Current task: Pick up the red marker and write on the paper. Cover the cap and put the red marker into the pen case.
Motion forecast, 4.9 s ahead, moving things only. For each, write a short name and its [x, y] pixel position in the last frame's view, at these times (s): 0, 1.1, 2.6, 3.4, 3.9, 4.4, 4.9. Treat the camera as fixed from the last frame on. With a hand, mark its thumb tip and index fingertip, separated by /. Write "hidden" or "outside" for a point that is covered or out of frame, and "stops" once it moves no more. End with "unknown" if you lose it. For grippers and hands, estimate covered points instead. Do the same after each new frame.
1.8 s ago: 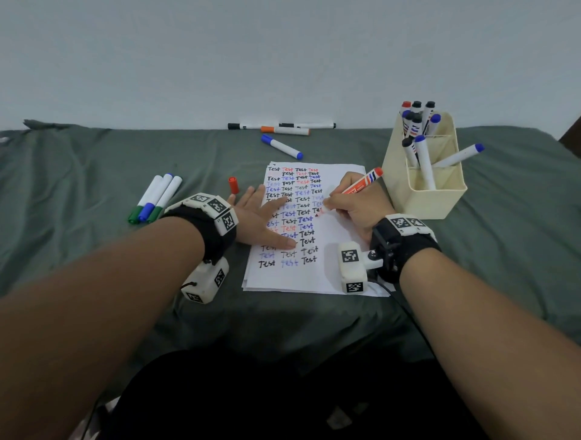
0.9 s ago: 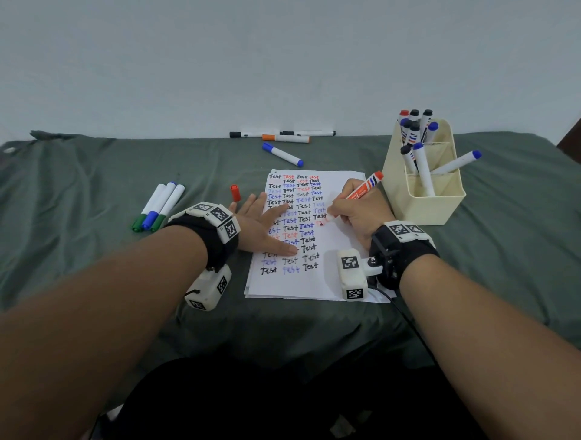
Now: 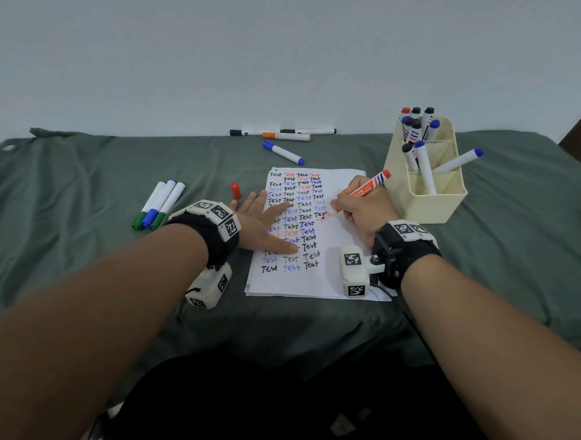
red marker: [363, 190] [363, 188] [366, 190] [335, 190] [328, 192] [322, 194] [329, 191]
red marker cap: [236, 191] [236, 191] [236, 191] [242, 186] [285, 189] [284, 189] [293, 192]
left hand: [298, 249]/[286, 204] [298, 249]/[286, 203] [297, 250]/[286, 204] [236, 185]/[241, 186] [284, 189]/[285, 185] [281, 191]/[282, 192] [293, 227]/[274, 192]
right hand: [332, 204]/[345, 200] [335, 209]/[343, 203] [331, 186]/[343, 190] [331, 192]/[331, 184] [326, 197]/[326, 188] [320, 197]/[321, 188] [327, 190]/[333, 184]

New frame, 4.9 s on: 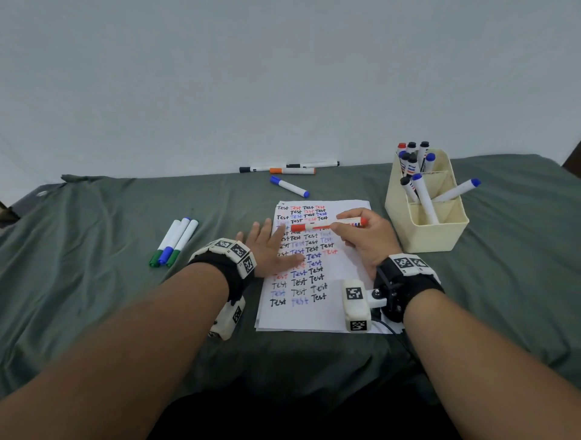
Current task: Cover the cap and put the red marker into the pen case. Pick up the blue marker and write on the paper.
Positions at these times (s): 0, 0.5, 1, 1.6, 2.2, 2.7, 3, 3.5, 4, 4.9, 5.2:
red marker: [332, 224] [344, 203] [466, 93] [451, 132] [440, 162] stops
red marker cap: [298, 228] [317, 220] [434, 134] hidden hidden hidden hidden hidden hidden hidden hidden
blue marker: [291, 188] [291, 188] [291, 188] [291, 188] [291, 188] [291, 188] [291, 188] [286, 181] [314, 209] [314, 199] [318, 190]
blue marker cap: [275, 181] [275, 181] [275, 181] [275, 181] [275, 181] [275, 181] hidden hidden hidden [253, 218] [252, 219]
left hand: [301, 259]/[281, 225] [301, 259]/[281, 226] [302, 259]/[281, 226] [302, 259]/[281, 227] [302, 260]/[282, 227] [298, 225]/[278, 212] [284, 188]/[287, 171] [272, 185]/[268, 184] [308, 210]/[305, 208] [253, 221]/[262, 207] [296, 250]/[289, 213]
right hand: [331, 224]/[337, 217] [350, 190]/[347, 192] [472, 65]/[509, 20] [439, 159]/[430, 159] [309, 200]/[317, 169] [311, 243]/[328, 210] [309, 245]/[327, 210] [305, 226]/[326, 190] [322, 216]/[324, 219] [322, 207]/[329, 207] [329, 207]/[311, 184]

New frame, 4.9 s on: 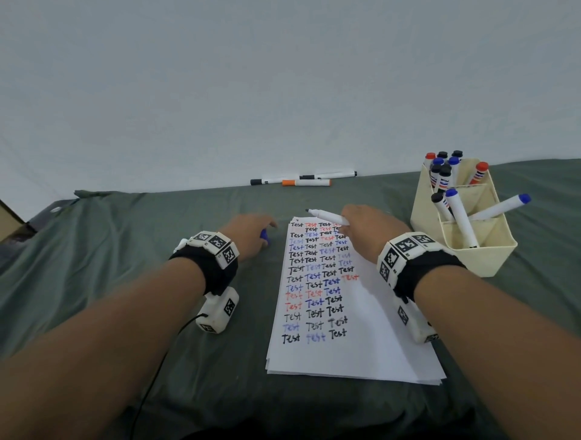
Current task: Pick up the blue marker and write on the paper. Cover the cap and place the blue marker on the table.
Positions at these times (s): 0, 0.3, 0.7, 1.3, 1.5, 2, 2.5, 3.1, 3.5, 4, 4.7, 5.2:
blue marker: [330, 217] [336, 207] [341, 204] [391, 256] [381, 261] [379, 261] [383, 258] [387, 255] [390, 255] [389, 256] [379, 252] [358, 250]
blue marker cap: [264, 237] [263, 238] [263, 239] [263, 239] [263, 239] [263, 239] [263, 239] [263, 239] [263, 239] [263, 239] [282, 237] [296, 236]
left hand: [264, 240]/[274, 224] [312, 275]/[303, 231] [322, 316]/[309, 256] [326, 317]/[310, 255] [328, 318]/[310, 256] [326, 317]/[311, 256] [327, 316]/[310, 256] [327, 317]/[310, 256] [326, 316]/[310, 256] [324, 316]/[309, 256] [290, 253]/[287, 230] [290, 234]/[291, 232]
right hand: [340, 225]/[348, 225] [348, 225]/[327, 199] [335, 229]/[329, 192] [365, 254]/[379, 255] [356, 263]/[368, 264] [353, 266]/[368, 267] [360, 266]/[374, 265] [366, 265]/[380, 263] [368, 266]/[381, 264] [368, 269]/[378, 265] [357, 251]/[364, 249] [353, 255]/[353, 243]

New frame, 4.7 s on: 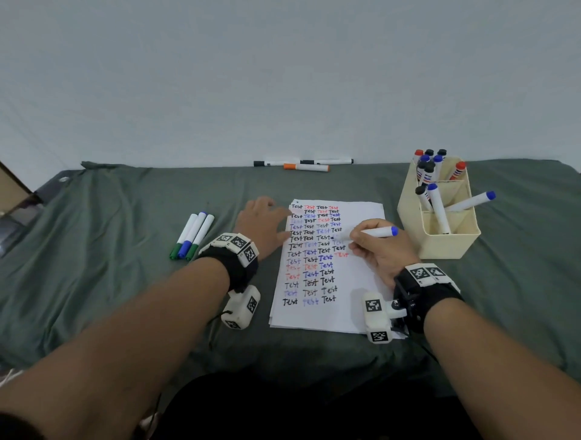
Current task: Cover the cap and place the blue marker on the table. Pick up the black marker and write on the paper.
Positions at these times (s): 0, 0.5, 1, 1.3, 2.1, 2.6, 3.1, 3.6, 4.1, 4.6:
blue marker: [368, 234] [350, 232] [347, 235] [343, 237] [206, 202] [182, 224] stops
blue marker cap: [284, 217] [297, 216] [313, 226] [315, 230] hidden hidden hidden hidden hidden hidden
left hand: [290, 231]/[288, 211] [291, 215]/[292, 213] [305, 228]/[312, 224] [306, 229]/[312, 232] [192, 216]/[186, 227] [171, 239]/[165, 250] [165, 236]/[167, 240] [257, 183]/[253, 171] [308, 182]/[301, 162] [308, 186]/[303, 161]
right hand: [349, 232]/[355, 231] [345, 235]/[346, 225] [341, 240]/[342, 226] [336, 241]/[336, 228] [324, 260]/[327, 235] [321, 260]/[324, 241] [330, 242]/[330, 224] [336, 235]/[347, 211] [335, 241]/[349, 209] [335, 242]/[348, 209]

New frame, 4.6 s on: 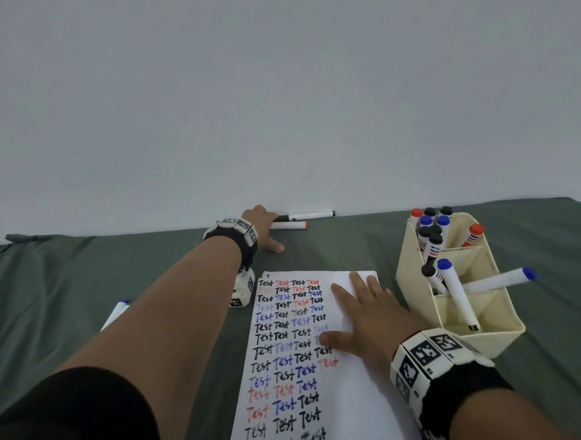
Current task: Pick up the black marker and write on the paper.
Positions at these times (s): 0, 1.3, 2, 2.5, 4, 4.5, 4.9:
black marker: [308, 215] [313, 226] [319, 255] [322, 297] [306, 279] [349, 299] [378, 326]
black marker cap: [282, 218] hidden [290, 253] hidden [198, 320] stops
left hand: [283, 249]/[275, 217] [297, 233]/[286, 241] [295, 253]/[297, 256] [307, 300]/[298, 304] [295, 413]/[275, 323] stops
right hand: [320, 336]/[333, 281] [319, 337]/[334, 281] [329, 310]/[339, 247] [340, 302]/[334, 303] [341, 301]/[312, 284] [335, 315]/[330, 293] [347, 334]/[363, 333]

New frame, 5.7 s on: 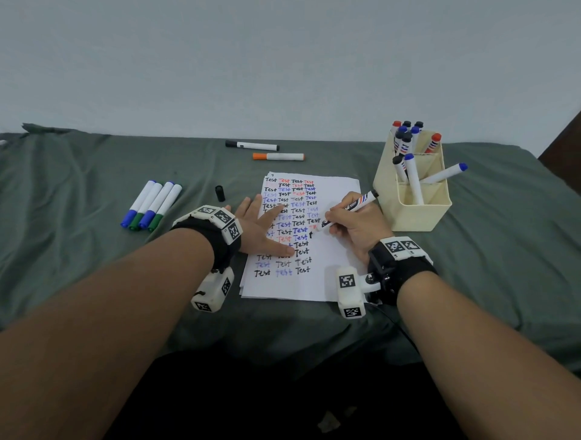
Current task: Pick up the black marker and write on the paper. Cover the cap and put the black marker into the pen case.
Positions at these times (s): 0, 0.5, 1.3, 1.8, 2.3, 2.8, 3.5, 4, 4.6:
black marker: [350, 210] [352, 208] [355, 209] [359, 210] [360, 208] [354, 205] [334, 204] [331, 204] [331, 208]
black marker cap: [220, 193] [220, 193] [220, 193] [220, 193] [220, 193] [244, 193] [279, 194] [293, 197] [300, 203]
left hand: [294, 253]/[280, 206] [294, 253]/[280, 206] [294, 253]/[280, 206] [294, 252]/[280, 206] [293, 252]/[279, 206] [279, 221]/[268, 192] [273, 191]/[274, 191] [286, 196]/[293, 199] [294, 233]/[273, 198]
right hand: [325, 214]/[336, 213] [329, 217]/[339, 214] [334, 217]/[344, 214] [339, 218]/[344, 215] [342, 217]/[348, 214] [331, 203]/[336, 202] [327, 204]/[328, 197] [323, 204]/[325, 195] [322, 212]/[326, 201]

